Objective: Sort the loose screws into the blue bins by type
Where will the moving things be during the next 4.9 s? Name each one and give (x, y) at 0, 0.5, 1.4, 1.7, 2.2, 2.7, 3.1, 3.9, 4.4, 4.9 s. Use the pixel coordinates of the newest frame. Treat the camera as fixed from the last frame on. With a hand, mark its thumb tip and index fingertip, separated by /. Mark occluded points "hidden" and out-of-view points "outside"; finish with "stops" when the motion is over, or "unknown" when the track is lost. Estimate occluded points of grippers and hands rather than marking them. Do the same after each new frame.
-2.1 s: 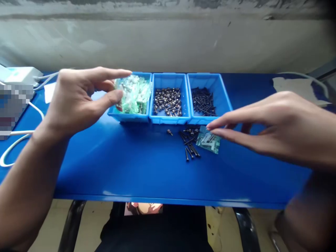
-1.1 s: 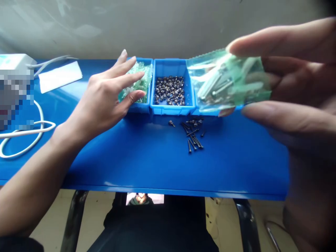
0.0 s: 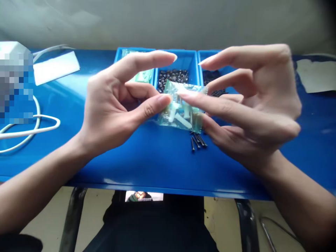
green plastic packet of screws and anchors: (181, 107) (184, 99) hidden hidden (126, 55) stops
left hand: (172, 99)/(184, 61) (161, 114)/(203, 94) (158, 76)/(152, 67) (157, 72)/(151, 70) (157, 95)/(159, 74) (158, 101)/(162, 82) (157, 106)/(165, 94) (157, 106)/(165, 94) (157, 105)/(164, 95) (158, 105)/(165, 99)
right hand: (194, 115)/(187, 89) (189, 111)/(191, 94) (206, 119)/(197, 120) (184, 120)/(173, 120) (178, 124)/(170, 124) (206, 109)/(194, 101) (191, 129)/(180, 128) (190, 127)/(182, 123) (196, 112)/(186, 106) (204, 136)/(202, 124)

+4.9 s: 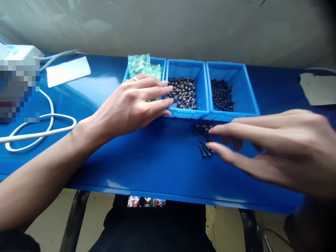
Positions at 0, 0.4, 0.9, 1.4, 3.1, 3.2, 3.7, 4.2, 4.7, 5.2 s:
long black screw: hidden hidden hidden hidden (177, 142) (177, 142) (177, 142) (177, 142) (203, 121) (245, 85)
left hand: (167, 112)/(174, 106) (167, 112)/(173, 106) (168, 113)/(172, 103) (167, 113)/(173, 105) (167, 112)/(174, 107) (167, 112)/(173, 106) (169, 113)/(172, 106) (169, 114)/(176, 100) (166, 101)/(169, 88) (164, 101)/(169, 90)
right hand: (213, 145)/(211, 133) (197, 144)/(190, 139) (192, 135)/(188, 136) (204, 131)/(199, 122) unknown

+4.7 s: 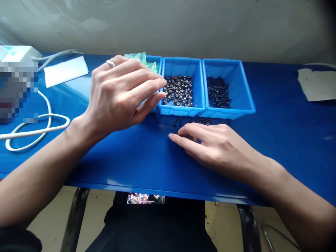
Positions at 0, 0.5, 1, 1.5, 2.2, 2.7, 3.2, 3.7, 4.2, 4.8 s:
long black screw: (197, 117) (236, 81) hidden hidden hidden hidden hidden hidden hidden hidden
long black screw: (186, 139) (186, 139) (206, 112) (236, 70) hidden hidden hidden hidden hidden hidden
long black screw: (187, 124) (187, 124) (187, 124) (187, 124) (211, 101) (232, 79) hidden hidden hidden hidden
left hand: (161, 98)/(164, 86) (159, 99)/(164, 88) (160, 100)/(160, 91) (160, 99)/(160, 92) (161, 99)/(159, 92) (161, 99)/(159, 94) (160, 101)/(162, 97) (162, 101)/(159, 96) stops
right hand: (186, 139)/(174, 136) (197, 127)/(192, 112) (191, 137)/(178, 134) (245, 82)/(247, 63) (168, 146)/(162, 140) (238, 86)/(236, 67) (193, 137)/(177, 132) (187, 132)/(175, 129) (209, 123)/(208, 96) (185, 131)/(179, 129)

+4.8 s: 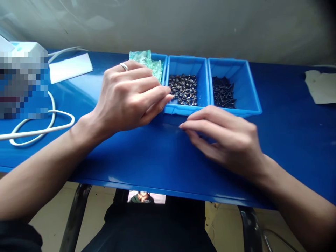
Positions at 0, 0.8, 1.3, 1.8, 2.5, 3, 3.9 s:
long black screw: (202, 132) (202, 132) (202, 132) (202, 132) (217, 112) (229, 94) hidden
right hand: (189, 130)/(184, 128) (221, 136)/(217, 124) (213, 141)/(211, 141) (213, 137)/(203, 132) (195, 139)/(184, 133) (235, 100)/(229, 93) (204, 121)/(203, 120)

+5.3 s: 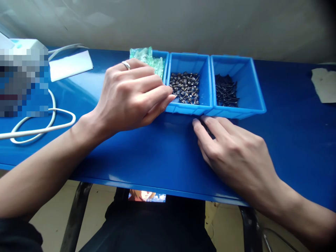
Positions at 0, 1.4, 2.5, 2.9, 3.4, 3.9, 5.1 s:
short silver screw: hidden (191, 138) (191, 138) (193, 133) (195, 127) (197, 121) hidden
right hand: (203, 133)/(196, 121) (210, 120)/(209, 118) (194, 138)/(184, 128) (193, 140)/(179, 136) (191, 139)/(180, 134) (204, 127)/(197, 125) (225, 111)/(231, 76)

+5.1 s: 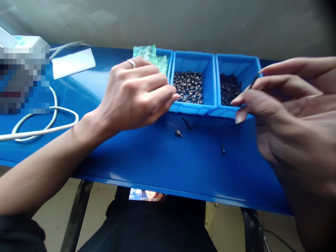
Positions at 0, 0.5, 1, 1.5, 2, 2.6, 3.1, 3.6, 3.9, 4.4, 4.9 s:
long black screw: hidden (193, 126) (193, 126) (193, 126) (193, 126) (219, 110) (250, 90) hidden hidden hidden hidden
right hand: (231, 111)/(239, 75) (225, 134)/(216, 125) unknown

